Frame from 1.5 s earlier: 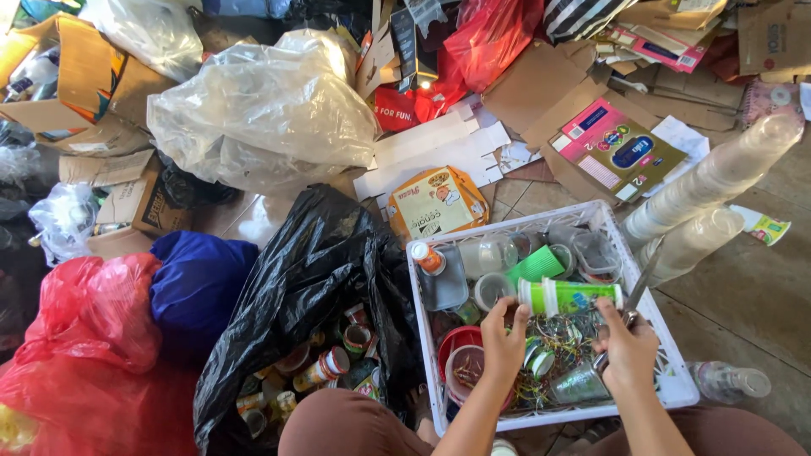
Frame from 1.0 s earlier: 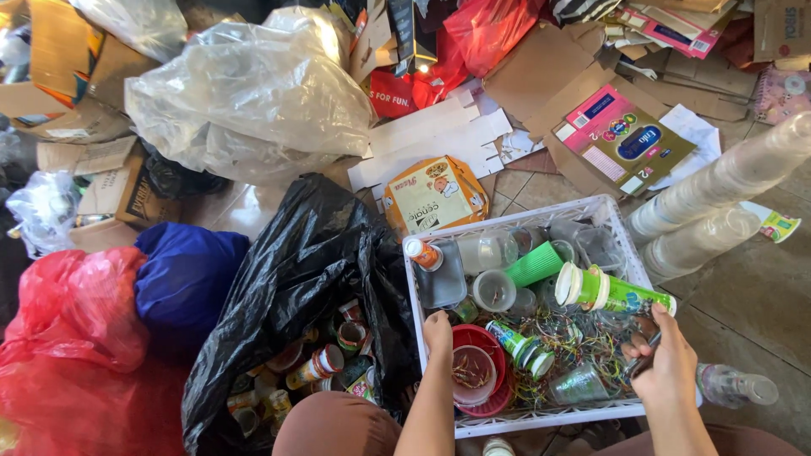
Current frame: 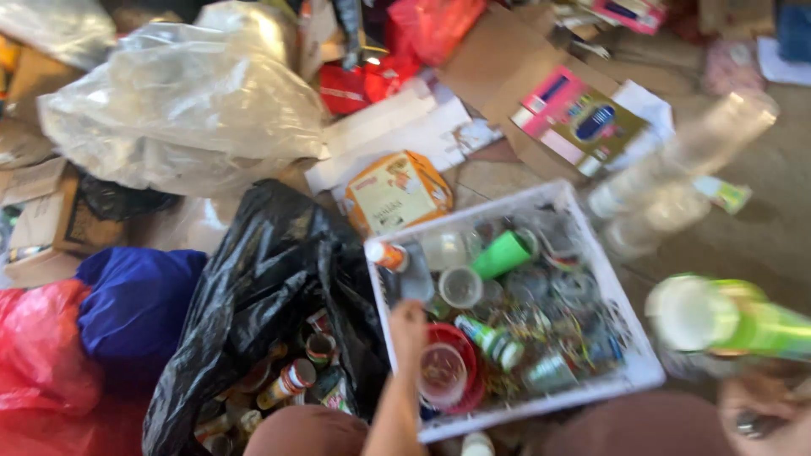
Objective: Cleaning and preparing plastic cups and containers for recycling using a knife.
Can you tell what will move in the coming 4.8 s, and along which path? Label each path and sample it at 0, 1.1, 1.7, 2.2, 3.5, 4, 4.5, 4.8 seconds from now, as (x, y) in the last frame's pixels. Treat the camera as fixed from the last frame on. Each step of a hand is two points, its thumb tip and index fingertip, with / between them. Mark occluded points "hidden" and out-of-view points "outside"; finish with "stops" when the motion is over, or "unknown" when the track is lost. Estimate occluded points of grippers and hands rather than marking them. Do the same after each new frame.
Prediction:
knife: (758, 422) outside (557, 269) (535, 282) (617, 296) (595, 317) (571, 348) (571, 355)
long stack of lime-green printed cups: (735, 324) (685, 396) hidden hidden hidden hidden hidden hidden
short stack of green printed cups: (495, 345) (495, 345) (495, 345) (506, 310) (563, 346) (536, 348) (519, 362) (519, 347)
white patterned cup: hidden hidden hidden hidden (452, 363) (460, 325) stops
left hand: (417, 312)/(417, 304) (306, 425)/(286, 399) (346, 388)/(327, 370) (348, 384)/(332, 369) (442, 327)/(443, 318) (516, 374)/(499, 325) (534, 391)/(496, 322) (525, 371)/(496, 328)
right hand: (781, 358)/(786, 387) (752, 414)/(751, 417) (560, 297)/(559, 300) (535, 312)/(543, 314) (594, 327)/(603, 330) (569, 329)/(574, 330) (552, 341)/(553, 346) (554, 328)/(552, 326)

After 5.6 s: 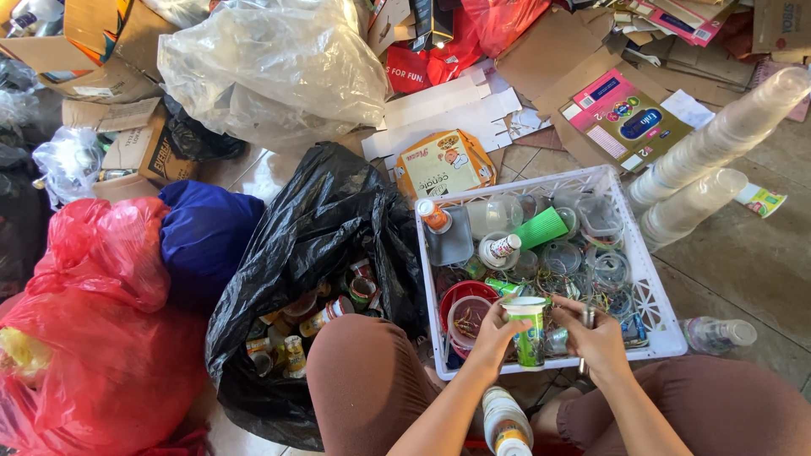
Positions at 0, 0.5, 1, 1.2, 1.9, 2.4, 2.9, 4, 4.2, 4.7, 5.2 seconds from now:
knife: (588, 324) (587, 284) (577, 319) (572, 314) (566, 307) (562, 307) (561, 303) (562, 307) (560, 304) (553, 300) (549, 296)
short stack of green printed cups: (527, 331) (541, 321) (553, 346) (556, 348) (553, 350) (548, 343) (544, 335) (535, 327) (542, 333) (528, 331) (505, 329)
left hand: (526, 326)/(518, 297) (542, 349)/(536, 297) (543, 369)/(557, 322) (550, 378)/(563, 327) (562, 378)/(552, 326) (558, 371)/(548, 322) (557, 359)/(544, 318) (556, 354)/(527, 302) (555, 360)/(537, 310) (541, 364)/(524, 314) (529, 358)/(507, 315)
right hand: (560, 312)/(558, 314) (602, 299)/(573, 308) (593, 302)/(566, 335) (587, 301)/(563, 324) (570, 322)/(560, 315) (574, 316)/(559, 317) (573, 314)/(563, 317) (568, 305)/(555, 337) (571, 303)/(556, 311) (559, 295)/(546, 310) (552, 308)/(541, 323)

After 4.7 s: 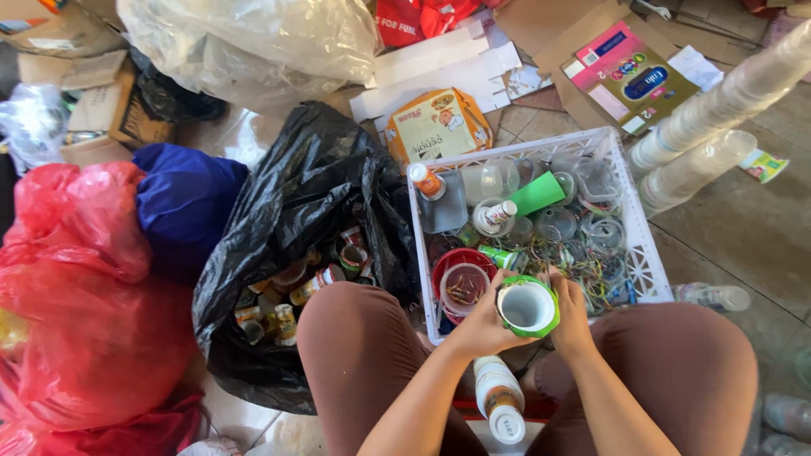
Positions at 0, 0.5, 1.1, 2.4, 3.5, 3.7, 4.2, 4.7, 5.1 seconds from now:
knife: (550, 275) (547, 271) (552, 262) (529, 262) (563, 269) (557, 270) (553, 274) (537, 274) (535, 272)
short stack of green printed cups: (526, 307) (509, 307) (509, 300) (500, 296) (535, 303) (529, 298) (527, 292) (509, 278) (501, 271)
left hand: (537, 339)/(522, 289) (527, 334)/(505, 290) (526, 337)/(506, 287) (531, 323)/(492, 278) (549, 329)/(522, 286) (543, 320)/(517, 280) (543, 316)/(516, 275) (533, 299)/(501, 268) (528, 289)/(493, 262)
right hand: (556, 271)/(542, 285) (549, 284)/(538, 298) (563, 278)/(550, 279) (545, 273)/(539, 316) (575, 268)/(553, 303) (570, 269)/(555, 311) (564, 273)/(557, 317) (558, 272)/(544, 317) (554, 278)/(542, 321)

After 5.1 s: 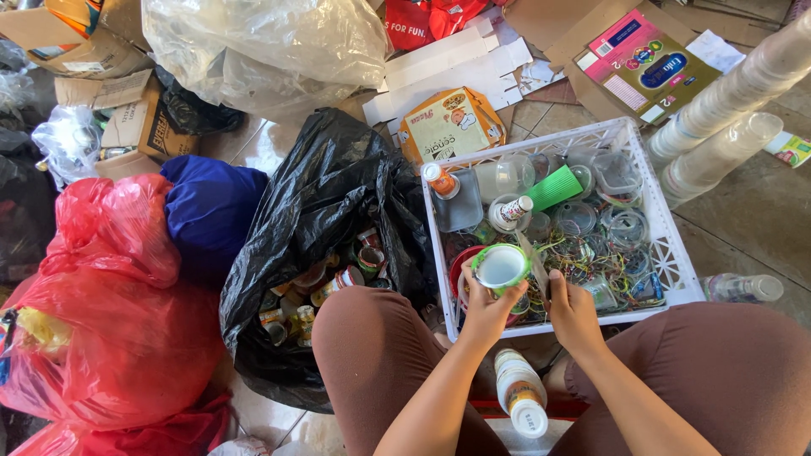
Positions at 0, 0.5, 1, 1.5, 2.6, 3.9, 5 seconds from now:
knife: (537, 269) (580, 260) (579, 261) (563, 256) (564, 274) (568, 275) (546, 271)
short stack of green printed cups: (502, 269) (548, 295) (545, 294) (534, 286) (536, 284) (540, 290) (511, 278)
left hand: (528, 286)/(493, 260) (560, 314)/(525, 274) (559, 313)/(524, 273) (550, 302)/(512, 267) (551, 302)/(517, 270) (553, 305)/(516, 269) (541, 282)/(498, 259)
right hand: (557, 273)/(547, 317) (589, 256)/(564, 295) (590, 259)/(564, 298) (576, 268)/(558, 308) (573, 270)/(557, 303) (567, 273)/(564, 275) (563, 275)/(548, 317)

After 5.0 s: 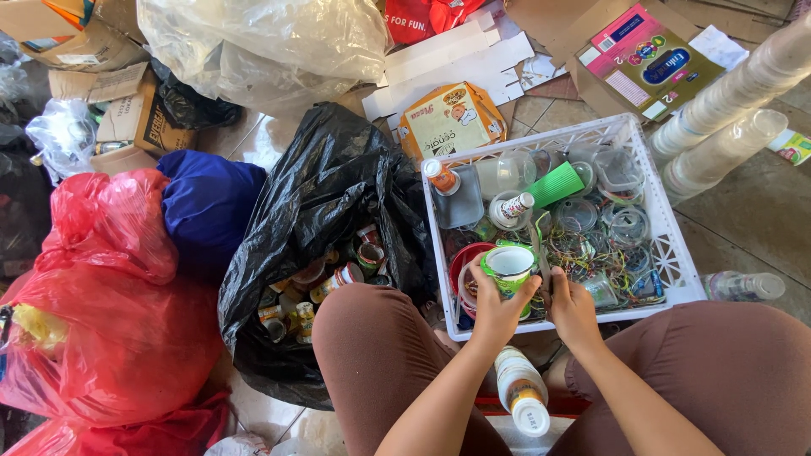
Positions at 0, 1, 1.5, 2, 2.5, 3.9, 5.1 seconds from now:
knife: (544, 263) (580, 266) (574, 265) (571, 265) (566, 263) (568, 264) (620, 277)
short stack of green printed cups: (509, 270) (549, 284) (544, 280) (542, 280) (536, 274) (518, 269) (554, 291)
left hand: (540, 274)/(496, 251) (565, 304)/(540, 260) (562, 298)/(533, 257) (558, 297)/(529, 255) (558, 288)/(520, 251) (545, 278)/(499, 247) (560, 319)/(538, 269)
right hand: (561, 267)/(545, 309) (591, 259)/(562, 280) (585, 259)/(559, 291) (581, 260)/(566, 296) (577, 262)/(559, 300) (568, 258)/(548, 281) (586, 299)/(588, 302)

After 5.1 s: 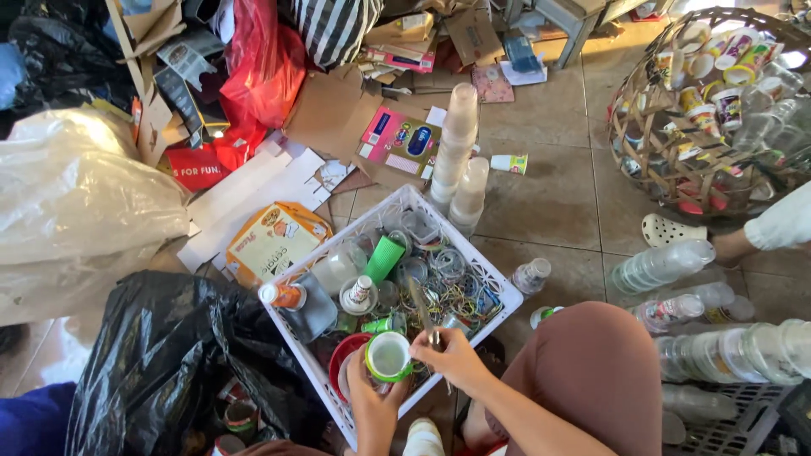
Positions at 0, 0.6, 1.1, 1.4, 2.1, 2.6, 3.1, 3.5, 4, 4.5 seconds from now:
knife: (426, 319) (414, 323) (412, 323) (412, 323) (411, 323) (410, 323) (416, 321) (416, 319) (416, 316) (400, 321)
short stack of green printed cups: (388, 357) (382, 356) (383, 359) (383, 359) (381, 360) (380, 360) (372, 359) stops
right hand: (412, 351)/(415, 352) (404, 356)/(417, 363) (404, 357)/(413, 363) (404, 357)/(413, 364) (404, 356)/(412, 360) (404, 354)/(409, 359) (408, 351)/(409, 354) (405, 353)/(418, 354) (403, 352)/(411, 350) (409, 331)/(398, 345)

